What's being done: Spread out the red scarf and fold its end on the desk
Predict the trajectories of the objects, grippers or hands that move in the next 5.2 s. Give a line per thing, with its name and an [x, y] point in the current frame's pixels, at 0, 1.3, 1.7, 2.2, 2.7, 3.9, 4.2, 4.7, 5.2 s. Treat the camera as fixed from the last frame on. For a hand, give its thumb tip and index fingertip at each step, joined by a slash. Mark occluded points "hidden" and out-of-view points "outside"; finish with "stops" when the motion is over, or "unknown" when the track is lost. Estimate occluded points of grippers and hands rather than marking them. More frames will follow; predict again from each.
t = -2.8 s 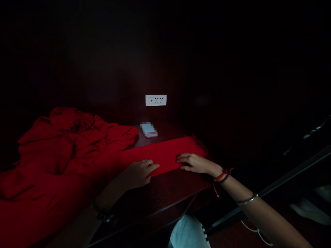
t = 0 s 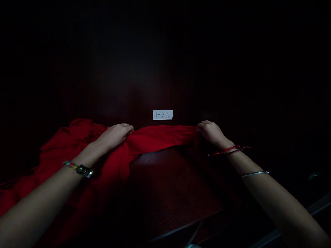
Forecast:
red fringed scarf: [155, 138] [160, 176] [159, 177] [160, 174] [158, 175] [151, 174] stops
left hand: [129, 133]/[132, 135] [152, 175]/[144, 163] [151, 176]/[144, 164] [147, 174]/[142, 163] [170, 169]/[167, 159] [159, 170]/[160, 161] stops
right hand: [198, 129]/[197, 130] [185, 157]/[184, 151] [171, 167]/[168, 159] [194, 153]/[191, 148] [196, 162]/[191, 160] [188, 158]/[186, 159] [188, 154]/[183, 152] stops

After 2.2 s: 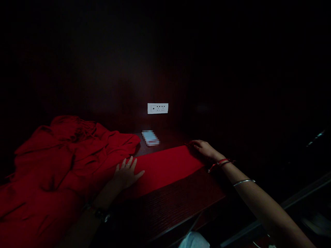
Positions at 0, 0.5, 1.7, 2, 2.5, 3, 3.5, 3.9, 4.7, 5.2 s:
red fringed scarf: [158, 170] [156, 171] [149, 172] stops
left hand: [145, 172]/[138, 161] [168, 165]/[165, 154] [157, 167]/[157, 157] stops
right hand: [192, 147]/[188, 142] [194, 156]/[189, 154] [186, 152]/[184, 153] [186, 148]/[180, 147] [186, 146]/[182, 147] [186, 147]/[182, 148] [190, 150]/[185, 153] [200, 154]/[195, 157] [198, 163]/[193, 166] [204, 164]/[199, 168]

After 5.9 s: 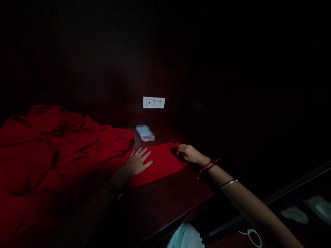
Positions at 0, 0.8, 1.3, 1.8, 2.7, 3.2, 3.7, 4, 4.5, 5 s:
right hand: [186, 154]/[179, 157] [192, 152]/[188, 155] [186, 152]/[183, 153] [184, 143]/[182, 144] [169, 159]/[166, 148] [174, 158]/[171, 149] [159, 164]/[156, 154] unknown

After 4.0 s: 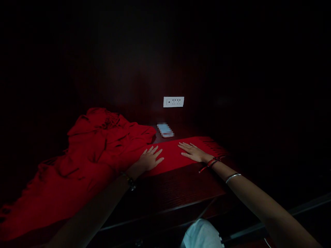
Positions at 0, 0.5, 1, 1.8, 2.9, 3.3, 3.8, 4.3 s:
red fringed scarf: [164, 157] [166, 155] [161, 154] [155, 152] [155, 149] [156, 149] [155, 150] [153, 152]
left hand: [162, 158]/[161, 150] [161, 166]/[163, 155] [149, 159]/[154, 160] [145, 159]/[148, 157] [147, 152]/[149, 146] [148, 156]/[151, 140] [134, 152]/[136, 142] [122, 168]/[132, 150]

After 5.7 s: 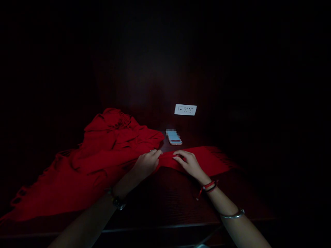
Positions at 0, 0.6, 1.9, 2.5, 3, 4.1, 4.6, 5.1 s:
red fringed scarf: [163, 161] [164, 160] [163, 161] [159, 166] [158, 168] [159, 173] [164, 178] [167, 177]
left hand: [157, 159]/[161, 157] [159, 159]/[160, 160] [156, 166]/[153, 165] [140, 173]/[143, 174] [136, 194]/[152, 187] [128, 189]/[145, 183] [161, 164]/[159, 163] [166, 160]/[167, 156]
right hand: [174, 157]/[172, 156] [175, 157]/[173, 157] [176, 157]/[174, 158] [176, 160]/[174, 160] [177, 159]/[175, 160] [181, 173]/[178, 174] [188, 191]/[181, 180] [197, 196]/[191, 180]

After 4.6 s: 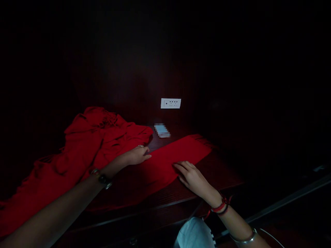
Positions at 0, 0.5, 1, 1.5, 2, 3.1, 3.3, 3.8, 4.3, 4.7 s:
left hand: [151, 157]/[150, 156] [156, 153]/[157, 150] [154, 184]/[159, 166] [151, 183]/[152, 160] stops
right hand: [177, 176]/[170, 168] [185, 179]/[179, 166] [182, 163]/[180, 153] [168, 165]/[165, 154] [162, 165]/[158, 154] [182, 142]/[182, 138] [170, 157]/[167, 146] [184, 154]/[184, 145] [175, 158]/[176, 148] [164, 168]/[162, 153]

